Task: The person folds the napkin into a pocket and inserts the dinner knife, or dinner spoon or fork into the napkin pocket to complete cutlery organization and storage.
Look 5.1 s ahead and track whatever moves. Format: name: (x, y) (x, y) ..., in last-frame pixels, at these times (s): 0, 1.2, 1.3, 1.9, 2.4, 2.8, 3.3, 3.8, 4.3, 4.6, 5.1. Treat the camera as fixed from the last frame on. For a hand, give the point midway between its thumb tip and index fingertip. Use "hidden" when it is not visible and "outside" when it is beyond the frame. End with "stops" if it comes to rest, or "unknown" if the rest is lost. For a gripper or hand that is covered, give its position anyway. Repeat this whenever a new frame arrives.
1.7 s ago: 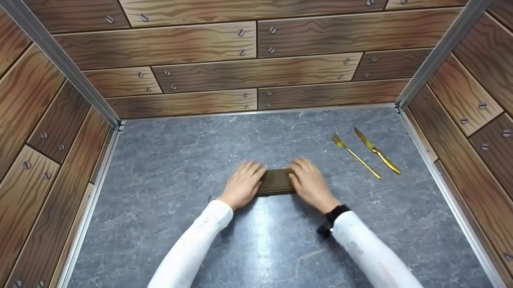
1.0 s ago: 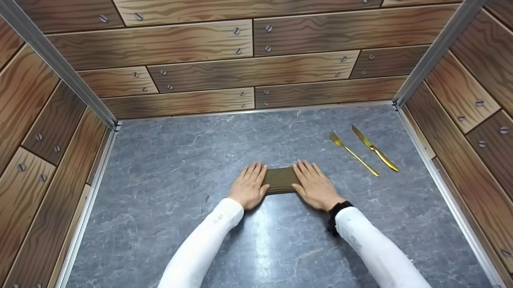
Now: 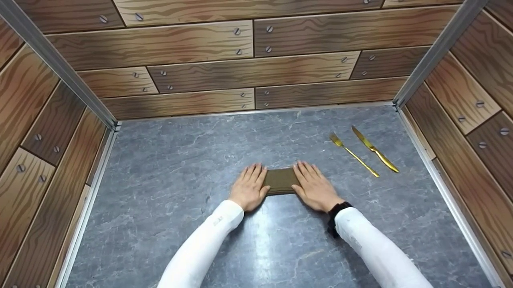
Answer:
olive green cloth napkin: (280, 181) (278, 183) (278, 183) (275, 173) (270, 176) (273, 179) (273, 179) (273, 179) (272, 180) (273, 179) (277, 185)
right hand: (300, 179) (312, 176) (312, 177) (310, 172) (307, 182) (301, 176) (296, 177) (296, 178) (303, 191) (307, 186) (298, 170)

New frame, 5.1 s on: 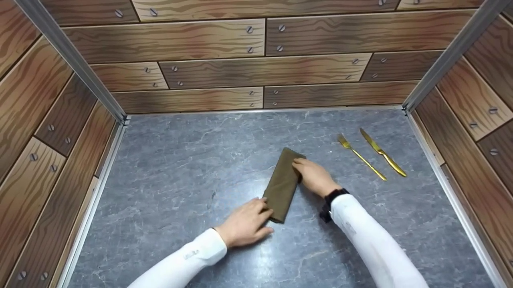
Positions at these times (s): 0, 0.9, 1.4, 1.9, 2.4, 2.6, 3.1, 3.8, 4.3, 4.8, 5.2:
gold fork: (362, 158) (362, 158) (362, 158) (358, 156) (360, 156) (359, 156) (347, 161) (336, 162) (321, 164) (305, 159) (289, 166)
left hand: (280, 220) (293, 225) (294, 224) (294, 223) (325, 210) (333, 207) (330, 210) (331, 210) (327, 197) (314, 187) (298, 194)
right hand: (305, 171) (292, 166) (322, 162) (362, 162) (366, 165) (365, 164) (352, 168) (339, 167) (324, 166) (308, 156) (295, 162)

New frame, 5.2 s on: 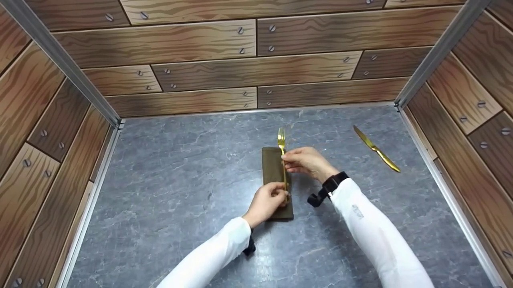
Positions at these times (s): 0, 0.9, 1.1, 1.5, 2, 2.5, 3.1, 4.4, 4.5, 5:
gold fork: (284, 165) (277, 155) (273, 163) (271, 176) (271, 184) (271, 184) (271, 184) (266, 175) stops
left hand: (293, 192) (291, 232) unknown
right hand: (289, 161) (284, 152) (280, 160) (278, 174) (277, 181) (279, 183) (279, 182) (381, 161) stops

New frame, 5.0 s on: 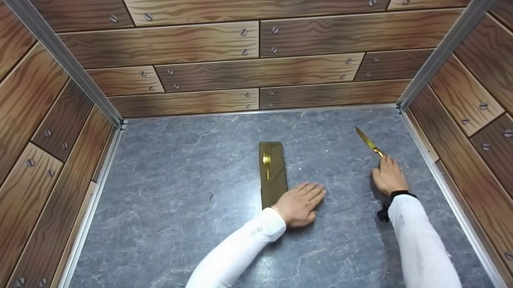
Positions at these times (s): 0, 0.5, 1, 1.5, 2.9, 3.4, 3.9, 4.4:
gold dinner knife: (379, 152) (360, 154) (338, 162) (337, 160) (318, 147) (297, 156) (293, 160) (290, 157)
left hand: (325, 203) (326, 206) (324, 206) (325, 206) (309, 181) (307, 183) (303, 189) (294, 193)
right hand: (382, 164) (363, 167) (344, 174) (343, 165) (324, 153) (304, 162) (300, 164) (296, 160)

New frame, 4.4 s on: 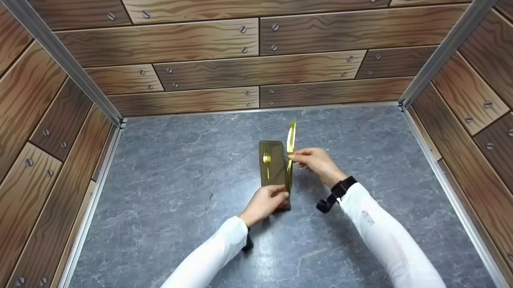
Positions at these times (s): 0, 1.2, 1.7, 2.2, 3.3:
gold dinner knife: (290, 157) (278, 148) (275, 166) (277, 170) hidden
right hand: (297, 160) (286, 153) (284, 169) (286, 175) unknown

